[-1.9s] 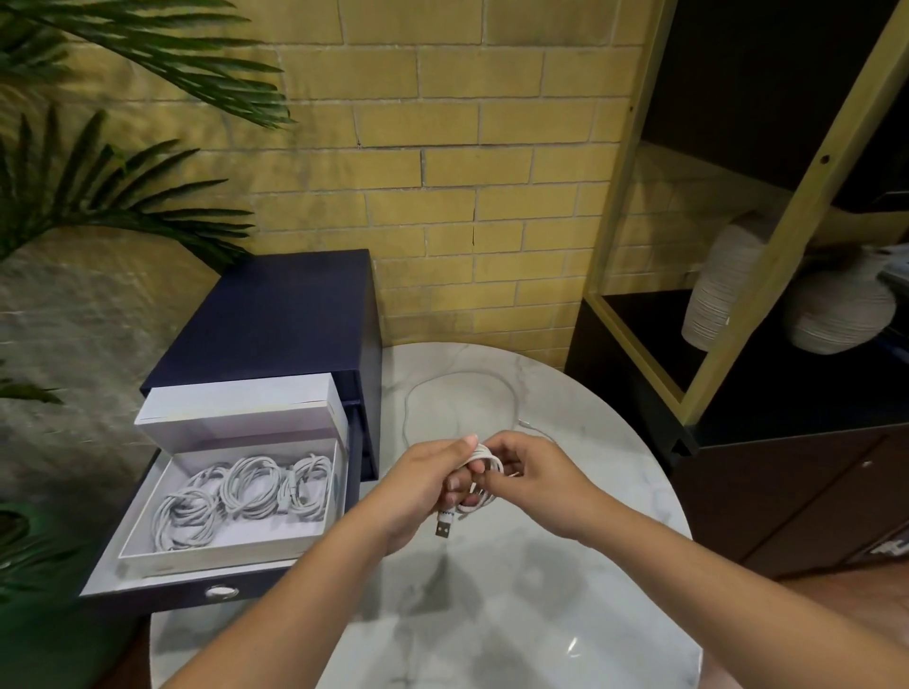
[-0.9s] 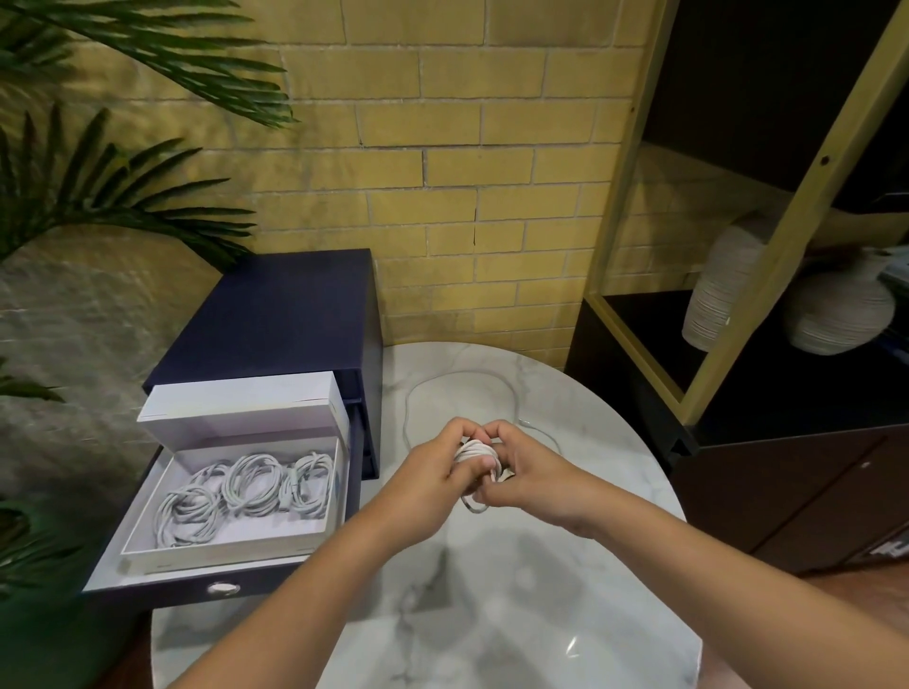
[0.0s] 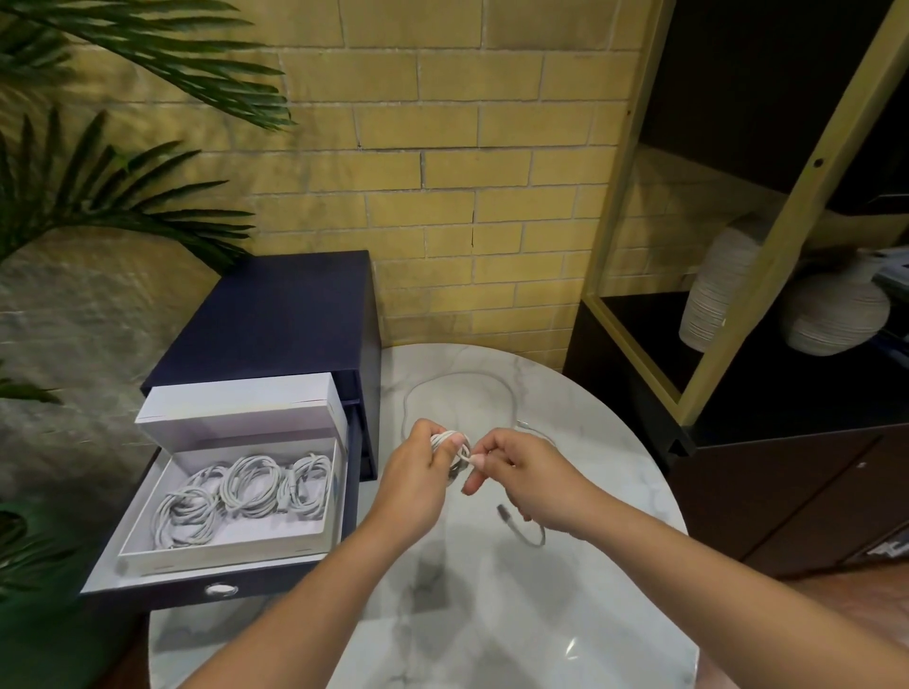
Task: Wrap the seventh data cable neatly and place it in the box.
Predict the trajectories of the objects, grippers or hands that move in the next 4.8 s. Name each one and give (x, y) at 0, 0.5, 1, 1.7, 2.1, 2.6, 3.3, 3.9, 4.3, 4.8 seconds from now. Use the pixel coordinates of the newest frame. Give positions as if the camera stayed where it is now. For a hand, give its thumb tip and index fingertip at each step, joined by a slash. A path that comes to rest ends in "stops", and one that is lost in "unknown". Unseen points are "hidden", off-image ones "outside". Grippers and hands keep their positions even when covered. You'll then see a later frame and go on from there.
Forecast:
white data cable: (456, 452) (458, 453) (445, 456) (459, 505) (458, 496) (457, 473) (456, 488) (461, 478) (464, 469) (466, 471)
left hand: (453, 428)/(451, 439) (457, 428)/(454, 444) (449, 425)/(446, 445) (462, 447)/(466, 491) (458, 462)/(467, 483) (449, 438)/(462, 466) (480, 488)/(461, 499) (461, 438)/(446, 474) (454, 431)/(442, 477) (453, 421)/(453, 478)
right hand: (475, 454)/(472, 466) (477, 479)/(465, 482) (468, 496)/(453, 484) (484, 449)/(475, 472) (505, 431)/(500, 452) (466, 506)/(459, 522) (500, 418)/(495, 441) (462, 469)/(465, 417) (469, 469)/(456, 423) (475, 472)/(434, 421)

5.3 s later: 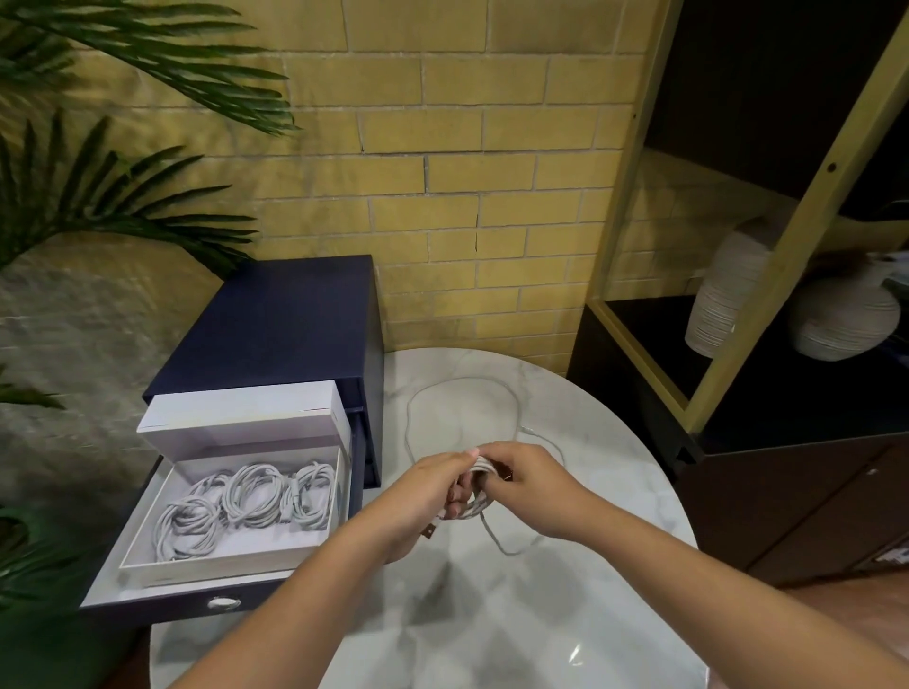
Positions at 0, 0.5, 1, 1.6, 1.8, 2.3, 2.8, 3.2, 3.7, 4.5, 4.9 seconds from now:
white data cable: (477, 486) (471, 469) (462, 467) (458, 464) (464, 458) (466, 476) (470, 472) (455, 484) (466, 497) (486, 473) (475, 472)
left hand: (477, 448)/(468, 483) (476, 448)/(483, 438) (451, 435)/(459, 446) (454, 433)/(453, 454) (463, 437)/(465, 454) (469, 451)/(452, 470) (458, 452)/(456, 453) (452, 462)/(441, 474) (455, 458)/(471, 495) (467, 454)/(490, 468) (460, 453)/(481, 471)
right hand: (486, 479)/(465, 477) (481, 474)/(474, 452) (462, 481)/(472, 434) (460, 479)/(458, 473) (462, 475)/(456, 482) (477, 453)/(484, 480) (482, 446)/(493, 482) (496, 461)/(493, 489) (506, 441)/(506, 461) (508, 457)/(502, 460) (484, 468)/(486, 467)

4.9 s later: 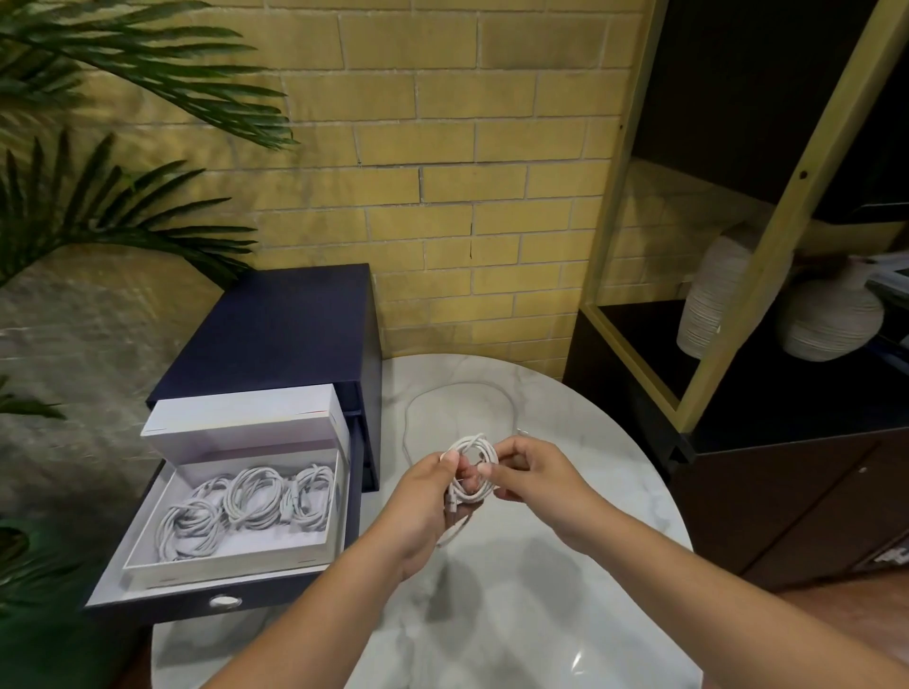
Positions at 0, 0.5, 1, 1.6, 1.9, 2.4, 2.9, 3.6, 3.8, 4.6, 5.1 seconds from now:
white data cable: (470, 470) (485, 491) (492, 488) (476, 476) (476, 486) (482, 497) (478, 472) (476, 474) (475, 472) (487, 481) (488, 490)
left hand: (455, 451)/(475, 469) (477, 483)/(492, 444) (479, 475)/(472, 495) (480, 481)/(478, 488) (467, 484)/(477, 474) (472, 493)/(480, 491) (478, 474)/(474, 472) (471, 478)/(472, 473) (472, 478)/(469, 472) (475, 478)/(479, 465) (444, 483)/(476, 465)
right hand: (478, 465)/(481, 465) (482, 474)/(472, 483) (481, 481)/(487, 457) (484, 484)/(489, 493) (491, 468)/(504, 493) (516, 452)/(513, 464) (490, 462)/(484, 467) (482, 475)/(482, 456) (486, 482)/(488, 452) (507, 506)/(500, 480) (501, 520)/(490, 490)

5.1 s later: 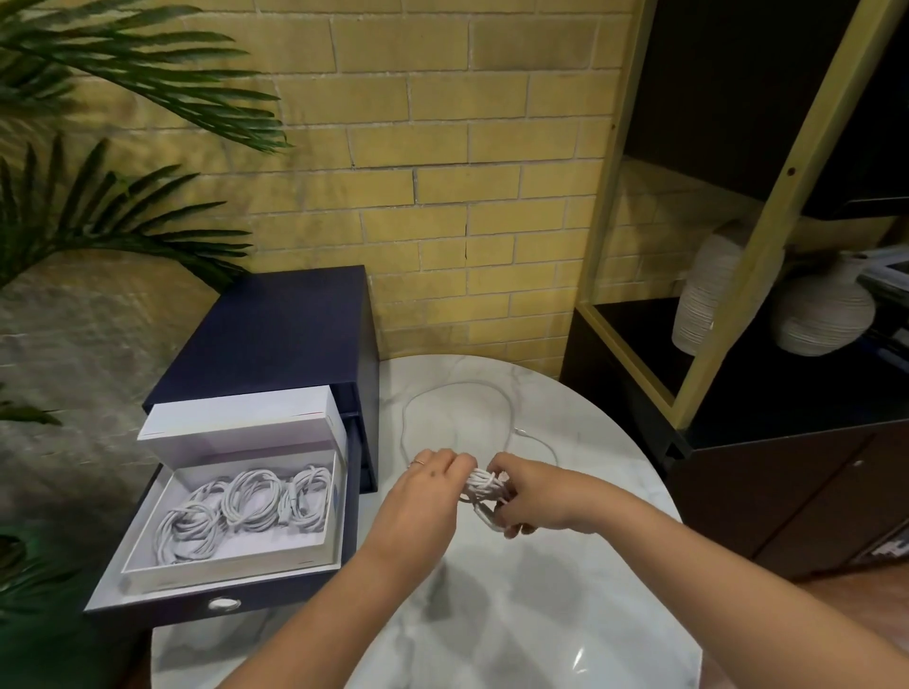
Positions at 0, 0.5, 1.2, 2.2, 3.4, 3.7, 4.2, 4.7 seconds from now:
white data cable: (484, 489) (476, 485) (464, 467) (470, 487) (469, 498) (465, 501) (465, 517) (462, 502)
left hand: (441, 482)/(473, 463) (446, 476)/(469, 459) (468, 487)/(463, 479) (462, 498)/(468, 498) (470, 473)/(458, 491) (457, 462)/(444, 497) (454, 470)/(466, 499) (441, 462)/(451, 497)
right hand: (497, 518)/(486, 489) (519, 510)/(492, 485) (476, 471)/(494, 458) (484, 501)/(475, 499) (466, 477)/(453, 439) (461, 475)/(460, 437) (456, 492)/(455, 470) (454, 492)/(454, 466)

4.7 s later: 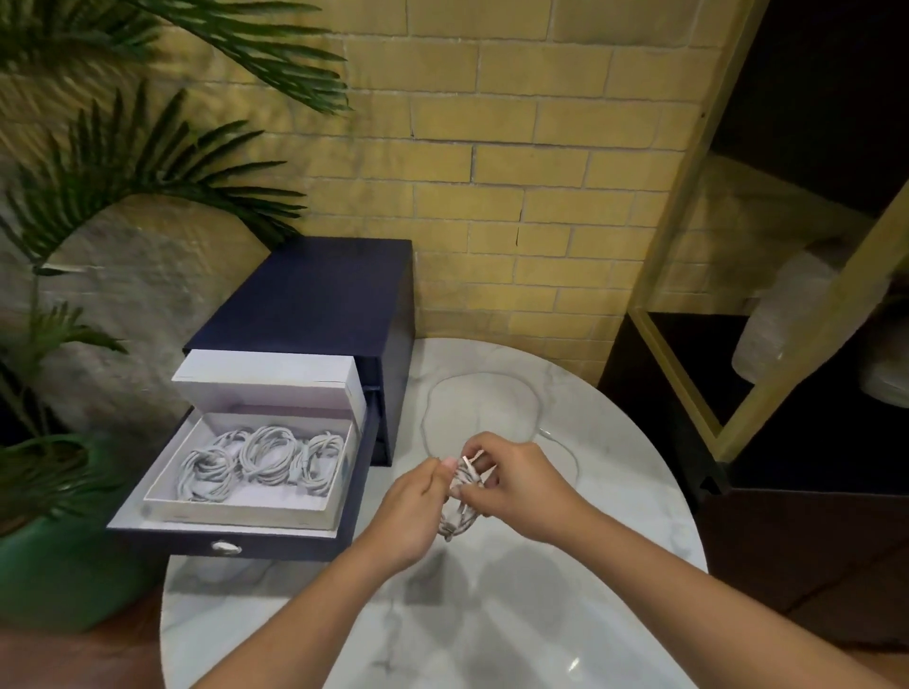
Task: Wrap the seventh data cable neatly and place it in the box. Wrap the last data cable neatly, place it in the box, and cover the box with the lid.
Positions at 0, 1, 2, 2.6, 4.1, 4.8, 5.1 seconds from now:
white data cable: (462, 499) (236, 479) (233, 487) stops
white data cable: (520, 379) (520, 379) (520, 379) (520, 379) (548, 430) (539, 419) (477, 465)
left hand: (448, 454)/(454, 491) (241, 456)/(255, 445) (233, 451)/(238, 451) (420, 450)/(424, 455) (554, 495)/(566, 514) (504, 427)/(528, 458) (478, 407)/(507, 408)
right hand: (456, 487)/(461, 460) (245, 486)/(256, 466) (266, 482)/(271, 473) (477, 462)/(474, 465) (580, 437)/(572, 422) (553, 413)/(561, 423) (466, 497)/(467, 505)

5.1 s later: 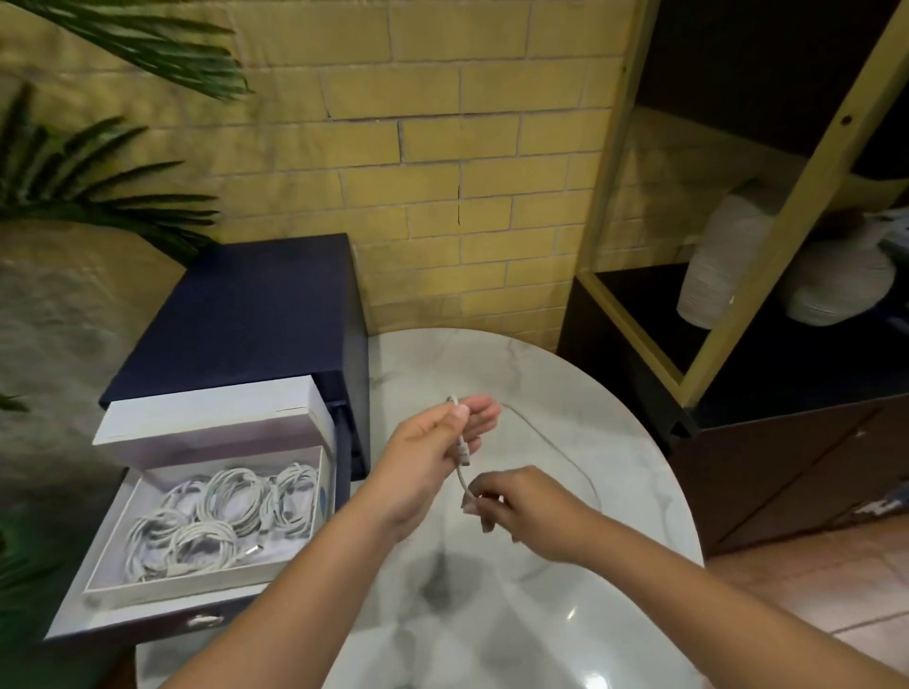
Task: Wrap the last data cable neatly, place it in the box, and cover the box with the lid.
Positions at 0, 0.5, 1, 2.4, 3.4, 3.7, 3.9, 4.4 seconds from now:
white data cable: (466, 462) (464, 433) (492, 475) (467, 455) (483, 461) stops
left hand: (463, 408)/(493, 403) (446, 452)/(462, 452) (471, 465)/(498, 494) (469, 417)/(482, 388) (470, 472)/(498, 492) (461, 454)/(499, 479) (468, 456)/(507, 477) (460, 448)/(509, 471)
right hand: (464, 502)/(466, 509) (508, 479)/(505, 487) (512, 443)/(508, 457) (471, 514)/(474, 526) (515, 448)/(514, 439) (491, 475)/(484, 470) (491, 489)/(481, 475) (491, 487)/(476, 478)

